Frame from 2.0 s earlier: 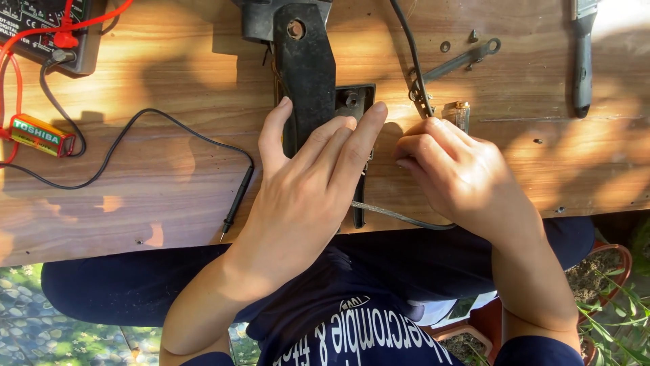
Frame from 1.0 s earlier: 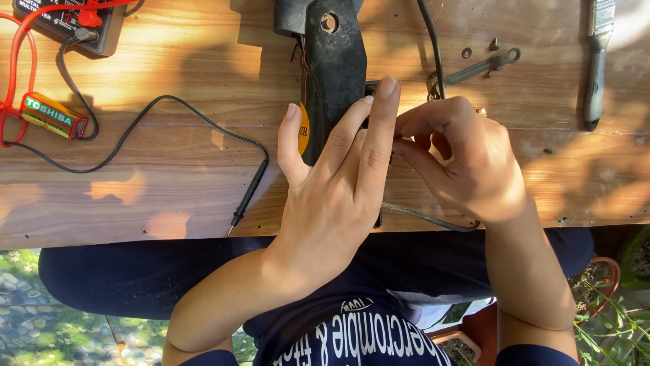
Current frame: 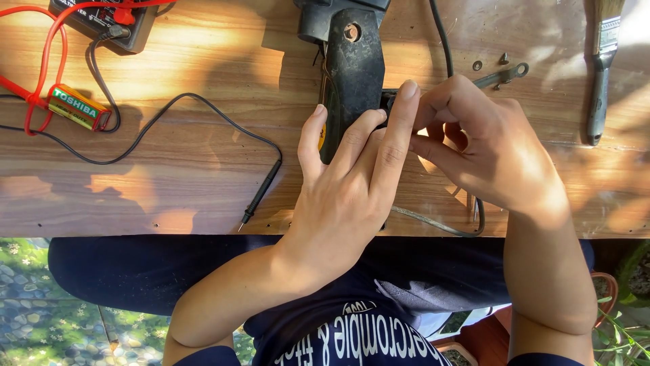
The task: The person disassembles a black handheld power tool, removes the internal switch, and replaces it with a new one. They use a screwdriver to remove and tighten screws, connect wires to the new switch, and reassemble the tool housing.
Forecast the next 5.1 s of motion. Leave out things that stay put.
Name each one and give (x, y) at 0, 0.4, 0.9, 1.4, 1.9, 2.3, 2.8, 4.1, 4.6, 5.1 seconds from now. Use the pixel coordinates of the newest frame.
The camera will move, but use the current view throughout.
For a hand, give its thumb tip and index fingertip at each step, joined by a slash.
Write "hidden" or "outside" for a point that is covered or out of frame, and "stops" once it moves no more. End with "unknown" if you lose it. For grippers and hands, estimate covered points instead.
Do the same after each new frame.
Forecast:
black housing cover with wired switch: (388, 150) (390, 153) (391, 152) (389, 151) (391, 152) (394, 155) (397, 154) (397, 150) (400, 154) (403, 160)
left hand: (384, 141)/(405, 98) (380, 139)/(409, 97) (381, 142)/(404, 98) (383, 138)/(405, 95) (385, 145)/(410, 97) (382, 140)/(406, 95) (381, 143)/(404, 95) (384, 147)/(406, 123) (385, 156)/(411, 134) (394, 158)/(411, 129)
right hand: (414, 140)/(427, 121) (408, 135)/(422, 124) (406, 135)/(411, 137) (405, 143)/(409, 137) (409, 136)/(403, 132) (402, 138)/(411, 133) (400, 132)/(424, 140) (400, 134)/(398, 128) (403, 139)/(401, 136) (411, 135)/(398, 133)

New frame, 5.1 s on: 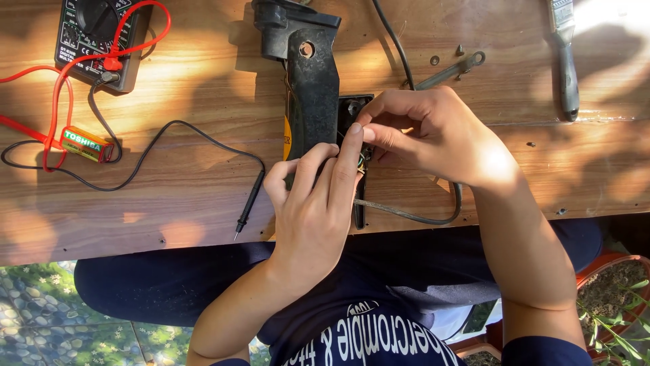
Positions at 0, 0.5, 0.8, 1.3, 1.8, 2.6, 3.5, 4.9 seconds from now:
clear-handled tester screwdriver: hidden (459, 159) (459, 159) (529, 126) (448, 127) (428, 136) (432, 128) (396, 162)
right hand: (360, 134)/(354, 135) (471, 80)/(457, 87) (447, 138)/(463, 128) (545, 113)/(553, 67) (468, 112)/(456, 88) (440, 121)/(433, 96) (447, 106)/(438, 87) (384, 172)/(456, 150)

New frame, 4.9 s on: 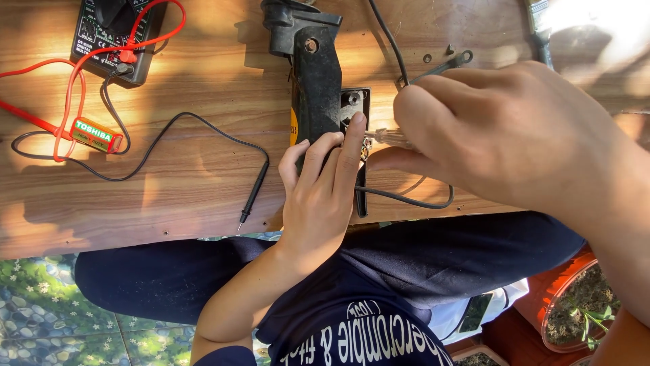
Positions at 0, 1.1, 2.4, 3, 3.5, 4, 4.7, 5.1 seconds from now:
clear-handled tester screwdriver: (391, 137) (374, 140) hidden hidden hidden (386, 127) (423, 114) (402, 133)
left hand: (346, 153)/(358, 121) (346, 151)/(353, 122) (337, 155)/(352, 137) (336, 152)/(353, 125) (337, 154)/(355, 125) (339, 157)/(355, 129) (359, 155)/(341, 129) (358, 161)/(337, 138)
right hand: (379, 153)/(443, 130) (431, 117)/(446, 151) (424, 145)/(405, 156) (425, 154)/(406, 156) (404, 143)/(403, 159) (469, 131)/(443, 136) (435, 106)/(463, 113) (427, 127)/(438, 128)

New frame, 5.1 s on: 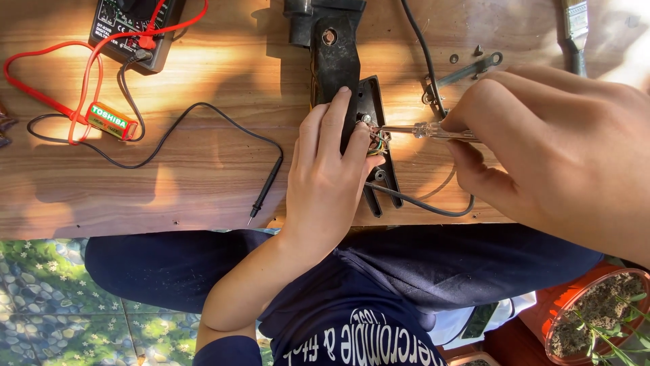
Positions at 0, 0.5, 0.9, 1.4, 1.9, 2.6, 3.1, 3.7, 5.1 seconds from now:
clear-handled tester screwdriver: (432, 130) (435, 128) (444, 124) (449, 115) (447, 114) (389, 135) (392, 136) (397, 133) (404, 134)
left hand: (377, 157)/(359, 133) (377, 154)/(360, 132) (375, 153)/(361, 131) (366, 148)/(362, 130) (371, 149)/(363, 129) (372, 154)/(360, 134) (366, 138)/(365, 134) (377, 156)/(368, 136) (372, 157)/(369, 136)
right hand: (460, 125)/(473, 127) (457, 121)/(468, 123) (455, 118)/(471, 118) (464, 99)/(482, 110) (466, 94)/(486, 108) (452, 127)/(467, 167) (440, 144)/(453, 171) (456, 140)/(463, 168) (408, 140)/(465, 156)

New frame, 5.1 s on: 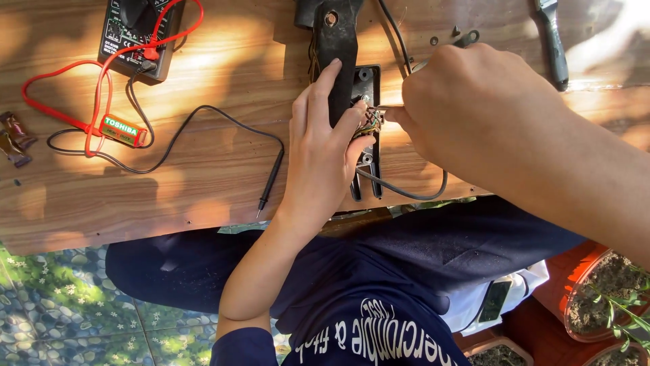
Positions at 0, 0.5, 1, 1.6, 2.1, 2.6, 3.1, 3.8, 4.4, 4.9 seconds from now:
black power tool body: (334, 73) (337, 71) (339, 70) (342, 71) (341, 72) (335, 71) (343, 76) (367, 79) (367, 79) (343, 91)
clear-handled tester screwdriver: (394, 108) (385, 108) (393, 108) (402, 107) (402, 108) (532, 25) (490, 85) (491, 88) (494, 86) (498, 89)
left hand: (367, 135)/(361, 113) (369, 137)/(363, 113) (373, 135)/(363, 111) (374, 136)/(371, 109) (373, 134)/(371, 111) (370, 136)/(355, 117) (369, 133)/(359, 88) (437, 282)/(419, 296) (434, 282)/(404, 290) (392, 169)/(383, 178)
right hand: (398, 113)/(453, 121) (461, 116)/(449, 139) (458, 106)/(452, 142) (448, 107)/(468, 139) (408, 110)/(471, 123) (549, 50)/(532, 54) (491, 95)/(494, 92) (494, 95)/(496, 91) (496, 96)/(499, 98) (501, 99)/(505, 90)

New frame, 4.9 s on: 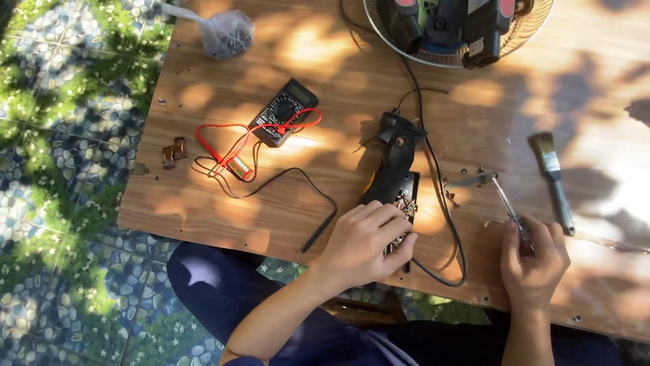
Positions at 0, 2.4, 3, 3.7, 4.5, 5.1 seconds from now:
clear-handled tester screwdriver: (513, 216) (523, 267) (524, 236) (530, 217) (504, 210) (504, 210)
right hand: (514, 223)/(519, 218) (504, 267)/(513, 269) (517, 236)/(535, 221) (526, 222)/(538, 203) (489, 186)/(490, 189) (453, 223)/(453, 223)

